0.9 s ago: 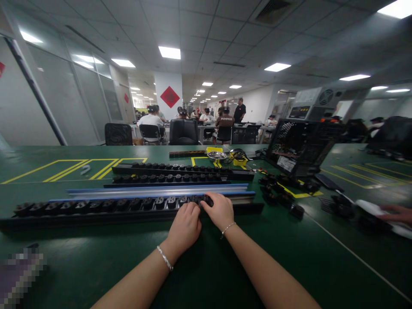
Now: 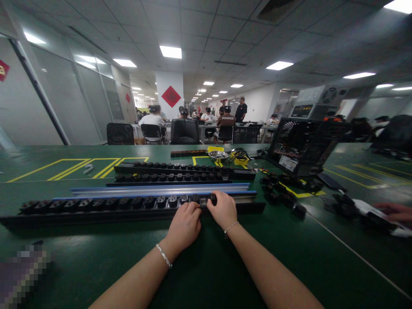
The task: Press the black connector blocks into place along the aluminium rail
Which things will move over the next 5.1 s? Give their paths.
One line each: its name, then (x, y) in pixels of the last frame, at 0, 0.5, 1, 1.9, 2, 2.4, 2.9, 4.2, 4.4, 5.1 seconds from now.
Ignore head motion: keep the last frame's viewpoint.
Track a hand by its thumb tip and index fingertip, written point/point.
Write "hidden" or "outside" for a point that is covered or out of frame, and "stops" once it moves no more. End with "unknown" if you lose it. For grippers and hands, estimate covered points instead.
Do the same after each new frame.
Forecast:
black connector block: (213, 199) (215, 199) (216, 199) (220, 200) (223, 199) (224, 201) (227, 206) (234, 205) (236, 204) (234, 201)
left hand: (197, 218)/(202, 215) (197, 218)/(203, 213) (197, 219)/(203, 213) (197, 219)/(202, 214) (197, 219)/(202, 214) (201, 220)/(204, 217) (205, 223)/(206, 222) (198, 221)/(204, 220) (197, 220)/(203, 218) (194, 213)/(198, 212)
right hand: (210, 200)/(211, 195) (213, 200)/(213, 196) (214, 200)/(213, 196) (218, 200)/(218, 196) (221, 200)/(220, 197) (222, 202)/(223, 199) (226, 206)/(226, 202) (232, 205)/(232, 200) (234, 204)/(234, 200) (232, 201)/(232, 196)

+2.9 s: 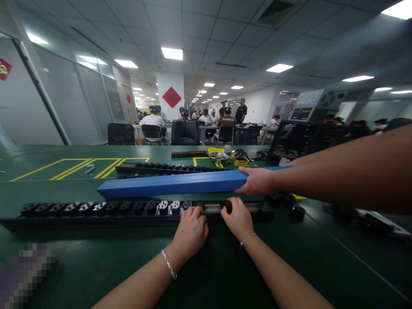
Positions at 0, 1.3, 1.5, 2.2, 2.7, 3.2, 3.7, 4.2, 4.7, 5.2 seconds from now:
black connector block: (228, 207) (235, 205) (237, 205) (235, 201) (236, 200) (239, 199) (246, 199) (248, 198) (251, 198) (253, 198)
left hand: (206, 223)/(207, 222) (199, 221)/(205, 221) (198, 220)/(204, 219) (195, 213)/(199, 212) (194, 212)/(199, 210) (195, 211)/(198, 209) stops
right hand: (226, 207)/(226, 203) (233, 206)/(232, 201) (235, 205)/(234, 201) (232, 202)/(232, 197) (234, 200)/(234, 195) (236, 199)/(237, 193) (243, 198)/(243, 193) (245, 198)/(245, 193) (248, 198)/(249, 193) (248, 197)/(250, 193)

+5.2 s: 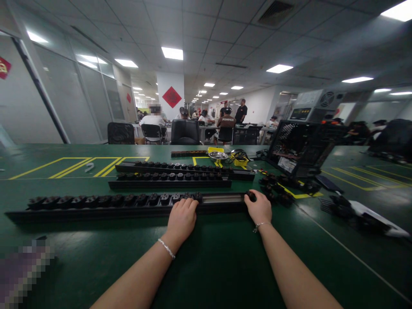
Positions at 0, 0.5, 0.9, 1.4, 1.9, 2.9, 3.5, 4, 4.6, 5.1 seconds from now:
black connector block: (252, 197) (254, 196) (257, 195) (262, 196) (265, 196) (278, 203) hidden hidden hidden hidden
black connector block: (198, 197) (198, 197) (198, 197) (198, 197) (198, 197) (198, 197) (198, 197) (205, 198) (206, 198) (209, 198)
right hand: (247, 196)/(249, 192) (250, 195)/(252, 191) (252, 195)/(254, 191) (258, 195)/(260, 191) (260, 195)/(263, 191) (274, 205)/(278, 200) (248, 197)/(245, 188) (212, 204)/(212, 193) (207, 200)/(209, 195) (206, 199)/(209, 195)

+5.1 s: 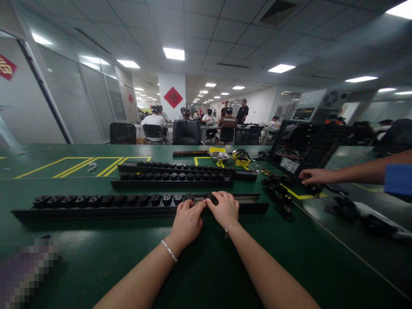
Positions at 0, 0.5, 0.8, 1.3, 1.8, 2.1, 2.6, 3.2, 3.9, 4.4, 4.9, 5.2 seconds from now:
black connector block: (212, 198) (215, 199) (216, 199) (218, 198) (220, 198) (221, 198) (222, 199) (224, 198) (230, 198) (234, 198) (237, 197) (238, 197)
right hand: (208, 200)/(212, 195) (211, 199)/(214, 195) (213, 199)/(215, 196) (216, 199)/(217, 197) (217, 199)/(218, 198) (219, 199)/(219, 198) (220, 199)/(221, 198) (222, 199)/(223, 198) (228, 199)/(229, 198) (231, 199)/(233, 198) (235, 198)/(237, 199) (236, 198)/(238, 199)

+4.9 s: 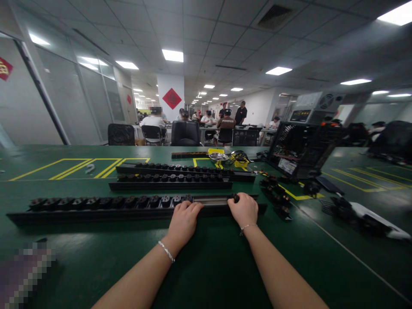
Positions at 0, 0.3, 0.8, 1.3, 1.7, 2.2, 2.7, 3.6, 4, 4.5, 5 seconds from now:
black connector block: (236, 198) (237, 198) (239, 198) (241, 198) (243, 198) (247, 198) (250, 198) (253, 197) (253, 197) (256, 196) (259, 197)
right hand: (234, 199)/(235, 200) (235, 199)/(236, 200) (236, 199)/(238, 199) (239, 199)/(240, 198) (240, 199)/(242, 198) (245, 199)/(247, 198) (248, 199)/(249, 198) (250, 199)/(256, 193) (250, 200)/(254, 194) (254, 200)/(257, 193) (255, 199)/(259, 193)

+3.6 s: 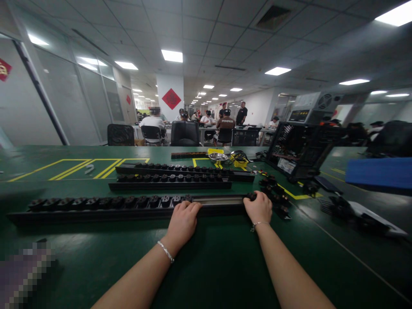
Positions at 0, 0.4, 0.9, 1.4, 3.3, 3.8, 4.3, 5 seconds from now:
black connector block: (252, 197) (252, 197) (255, 196) (258, 197) (276, 200) hidden hidden hidden
right hand: (249, 199)/(255, 192) (249, 200)/(253, 194) (253, 200)/(256, 193) (254, 199)/(259, 192) (269, 201)/(273, 196) unknown

